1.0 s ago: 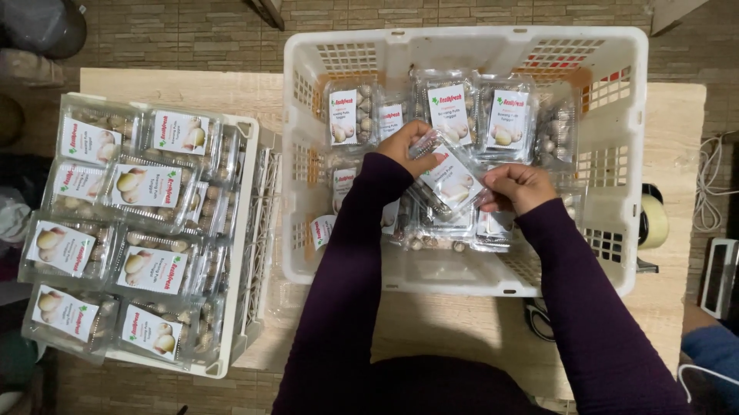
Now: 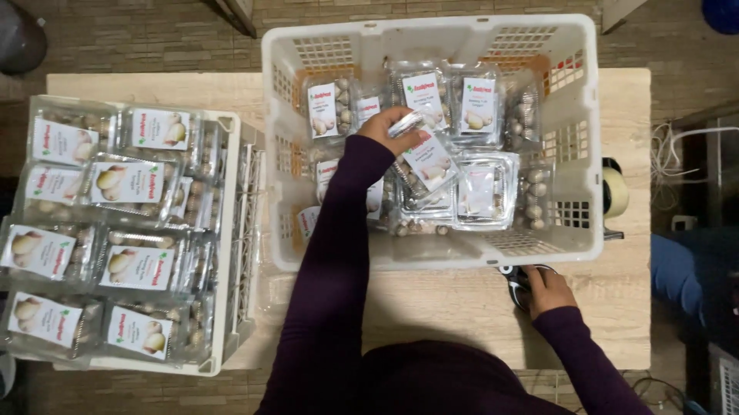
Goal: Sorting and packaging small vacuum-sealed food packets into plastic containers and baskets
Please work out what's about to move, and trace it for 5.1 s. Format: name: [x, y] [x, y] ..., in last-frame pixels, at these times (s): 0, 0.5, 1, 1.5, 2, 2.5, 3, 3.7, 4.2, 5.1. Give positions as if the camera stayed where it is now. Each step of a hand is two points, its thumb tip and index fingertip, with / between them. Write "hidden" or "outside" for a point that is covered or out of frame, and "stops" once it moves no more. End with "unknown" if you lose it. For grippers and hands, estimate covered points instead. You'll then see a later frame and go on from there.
clear labeled plastic garlic container: [424, 156] [424, 163] [425, 160] [426, 165] [425, 165] [426, 169] [426, 174] [427, 177] [427, 170] [417, 134]
black and white handled scissors: [513, 277] [532, 342] [482, 164] [475, 162] [476, 162] [475, 160] [474, 163] [472, 162] [489, 148] [494, 140]
left hand: [426, 134]/[414, 112] [430, 138]/[415, 114] [429, 132]/[429, 123] [439, 136]/[439, 125] [440, 137]/[439, 127] [441, 143]/[440, 132] [440, 147]/[441, 136] [441, 153]/[445, 142] [439, 141]/[438, 131] [411, 105]/[410, 99]
right hand: [528, 294]/[526, 264] [544, 359]/[527, 327] [484, 185]/[479, 162] [477, 180]/[470, 161] [476, 176]/[468, 160] [475, 175]/[466, 163] [475, 177]/[466, 165] [474, 177]/[463, 165] [477, 162]/[485, 140] [496, 170]/[506, 146]

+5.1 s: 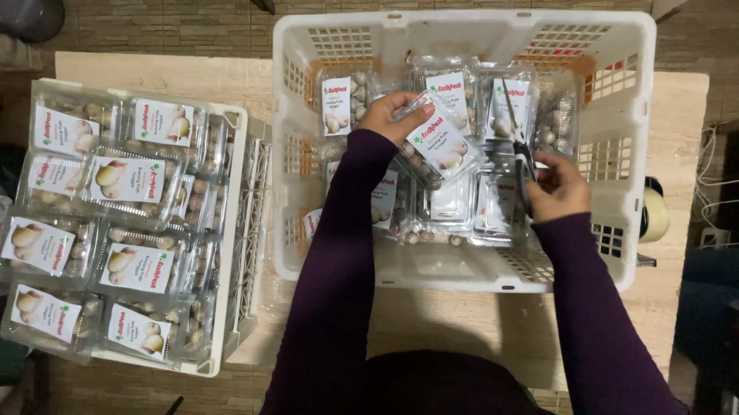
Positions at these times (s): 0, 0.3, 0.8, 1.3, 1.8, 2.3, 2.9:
clear labeled plastic garlic container: [436, 142] [451, 117] [465, 93] [411, 75] [387, 63] [404, 63] [403, 69]
black and white handled scissors: [521, 151] [533, 103] [567, 80] [491, 105] [471, 123] [479, 117] [479, 116]
left hand: [433, 111]/[432, 103] [423, 89]/[425, 77] [389, 77]/[443, 69] [416, 66]/[401, 64] [398, 58]/[381, 66] [413, 52]/[392, 60] [405, 77]/[386, 54]
right hand: [520, 184]/[534, 159] [511, 135]/[523, 126] [518, 106]/[539, 87] [472, 135]/[482, 106] [470, 152]/[460, 130] [475, 144]/[462, 120] [474, 141]/[464, 121]

